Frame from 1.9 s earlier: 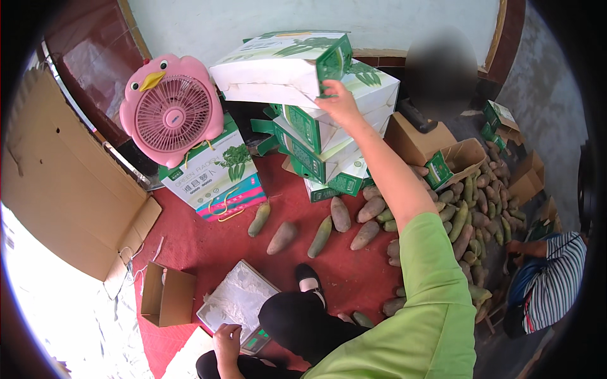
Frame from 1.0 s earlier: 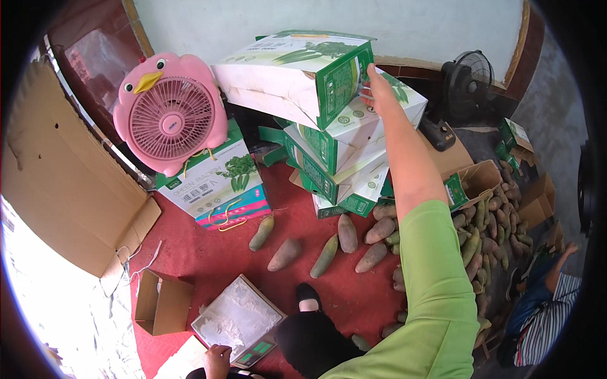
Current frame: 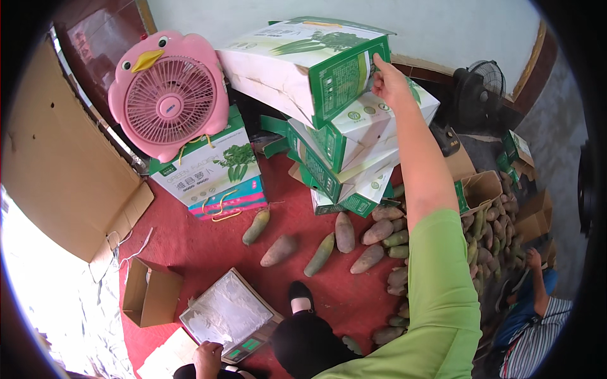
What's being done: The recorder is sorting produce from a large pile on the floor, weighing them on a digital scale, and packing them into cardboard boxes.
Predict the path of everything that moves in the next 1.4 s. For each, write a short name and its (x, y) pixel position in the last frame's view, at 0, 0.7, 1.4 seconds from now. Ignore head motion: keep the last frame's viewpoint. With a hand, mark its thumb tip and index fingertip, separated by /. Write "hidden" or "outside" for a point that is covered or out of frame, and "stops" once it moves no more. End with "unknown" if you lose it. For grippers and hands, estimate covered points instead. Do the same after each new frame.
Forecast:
green and white radish gift box: (305, 70) (298, 151) (161, 313)
left hand: (222, 349)/(221, 347) (217, 351)/(216, 349) (153, 360)/(130, 349)
right hand: (377, 56)/(375, 67) (444, 136)/(449, 90) (235, 295)/(220, 293)

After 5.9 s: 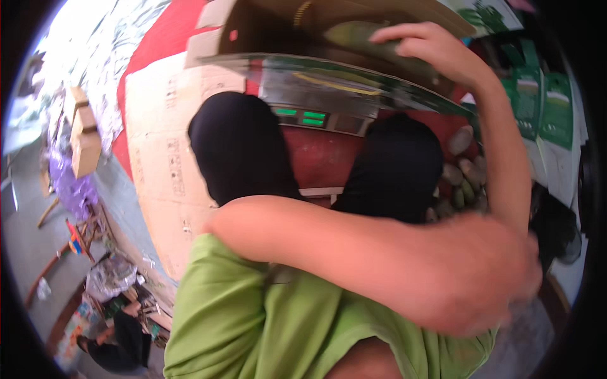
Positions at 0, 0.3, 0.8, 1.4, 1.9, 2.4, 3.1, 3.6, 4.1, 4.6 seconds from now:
green and white radish gift box: (327, 52) (327, 52) (332, 50) (326, 52) (330, 51) (327, 45) (323, 28) (326, 28) (321, 34) (320, 25)
long dark green radish: (358, 36) (379, 77) stops
green radish: hidden (438, 176) (438, 176) (422, 185) (418, 164) (499, 142) (302, 47) (328, 63) stops
left hand: (487, 296)/(495, 275) (373, 86)/(393, 43) (322, 74)/(327, 68) (311, 91)/(326, 81) (319, 94)/(331, 89) (314, 90)/(329, 86) (310, 78)/(322, 71) (314, 79)/(317, 78) (305, 90)/(314, 87) (297, 86)/(327, 74)
right hand: (411, 51)/(389, 41) (384, 50)/(365, 41) (454, 128)/(458, 117) (412, 171)/(414, 161) (416, 171)/(428, 161) (514, 169)/(532, 167) (397, 59)/(426, 27) (439, 150)/(445, 142) (389, 200)/(399, 191) (363, 211)/(369, 211)

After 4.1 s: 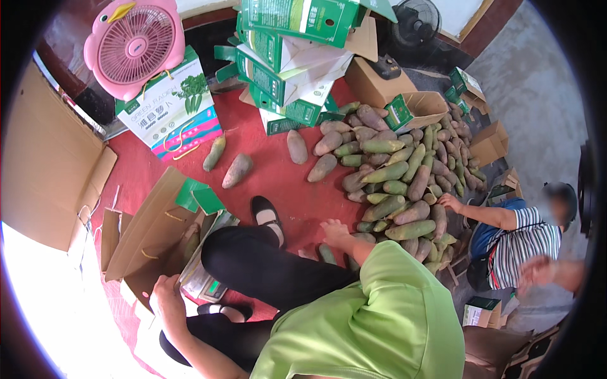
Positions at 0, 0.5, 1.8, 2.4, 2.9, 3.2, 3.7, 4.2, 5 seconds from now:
long pale green radish: hidden hidden (327, 211) (228, 158) (181, 240) stops
thick brownish radish: hidden hidden hidden hidden hidden hidden hidden (363, 243) (242, 149)
right hand: (324, 237)/(322, 225) (332, 260)/(337, 253) (323, 211)/(317, 193) (215, 179)/(202, 142) (175, 217)/(157, 206) (300, 192)/(296, 183) (359, 245)/(350, 233) (359, 245)/(353, 235) (242, 173)/(251, 116)

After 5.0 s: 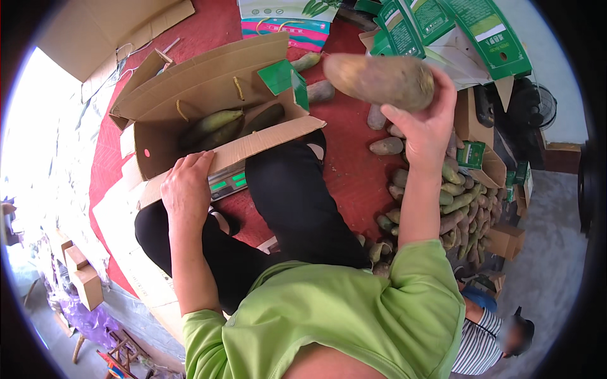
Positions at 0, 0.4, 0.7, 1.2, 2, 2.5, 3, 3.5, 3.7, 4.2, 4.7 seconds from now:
green and white radish gift box: (216, 114) (218, 115) (224, 113) (231, 109) (227, 115) (218, 117) (221, 122) (220, 127) (222, 129) (220, 128) (214, 127)
thick brownish radish: (379, 81) (257, 91) (258, 122) stops
long green-brown radish: hidden hidden hidden hidden (377, 251) (405, 129) (220, 124) stops
pinkish-brown radish: (324, 210) (324, 210) (324, 210) (324, 210) hidden hidden hidden hidden hidden (374, 246) (384, 116)
left hand: (200, 169)/(208, 152) (200, 168)/(208, 153) (190, 172)/(204, 152) (187, 168)/(197, 151) (197, 173)/(207, 155) (201, 169)/(209, 154) (199, 166)/(209, 153) (196, 169)/(207, 154) (198, 168)/(209, 149) stops
right hand: (384, 103)/(427, 64) (270, 110)/(279, 57) (358, 125)/(365, 107) (375, 232)/(383, 222) (380, 249)/(383, 238) (421, 154)/(435, 137) (344, 107)/(349, 81) (357, 234)/(364, 222) (350, 247)/(354, 233) (358, 242)/(364, 226) (393, 131)/(415, 97)

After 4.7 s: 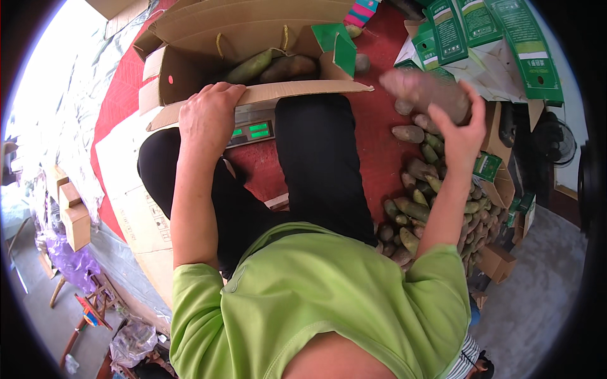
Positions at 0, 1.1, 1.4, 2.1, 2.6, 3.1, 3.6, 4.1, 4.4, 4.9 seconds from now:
green and white radish gift box: (251, 62) (244, 89) (242, 98) (217, 109) (209, 86) (215, 60) (201, 40) (210, 35) (154, 13) (93, 155)
pinkish-brown radish: (425, 93) (271, 73) (271, 73) (271, 73) (271, 73) (271, 73) (271, 73) (271, 73) (271, 73) hidden
yellowish-green radish: hidden hidden hidden (416, 231) (438, 145) (239, 37) (201, 44) stops
right hand: (432, 108)/(458, 83) (389, 228)/(400, 212) (395, 243)/(401, 228) (408, 230)/(415, 219) (455, 151)/(472, 131) (320, 8)/outside (361, 22)/(371, 4) outside outside (118, 80)/(115, 77)

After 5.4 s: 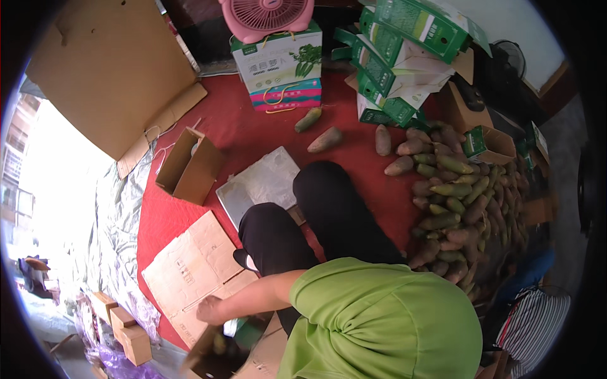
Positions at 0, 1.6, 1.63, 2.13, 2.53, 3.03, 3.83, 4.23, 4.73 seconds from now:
green and white radish gift box: (226, 346) hidden hidden (236, 329) stops
green and white radish gift box: (429, 27) (426, 21) (425, 21) (407, 26) (278, 65) (244, 157) (250, 171) (255, 164) (255, 166)
left hand: (205, 356)/(202, 355) (273, 205)/(276, 201) (273, 205)/(276, 200) (271, 204)/(274, 200) (263, 208)/(266, 203) (267, 213)/(266, 208) (248, 198)/(247, 199) (242, 212)/(239, 199) (234, 217)/(236, 206)
right hand: (211, 318)/(208, 314) (427, 29)/(429, 32) (429, 28)/(429, 30) (415, 61)/(420, 47) (336, 113)/(339, 99) (319, 153)/(313, 148) (312, 155)/(306, 149) (322, 171)/(319, 162) (391, 230)/(393, 230)

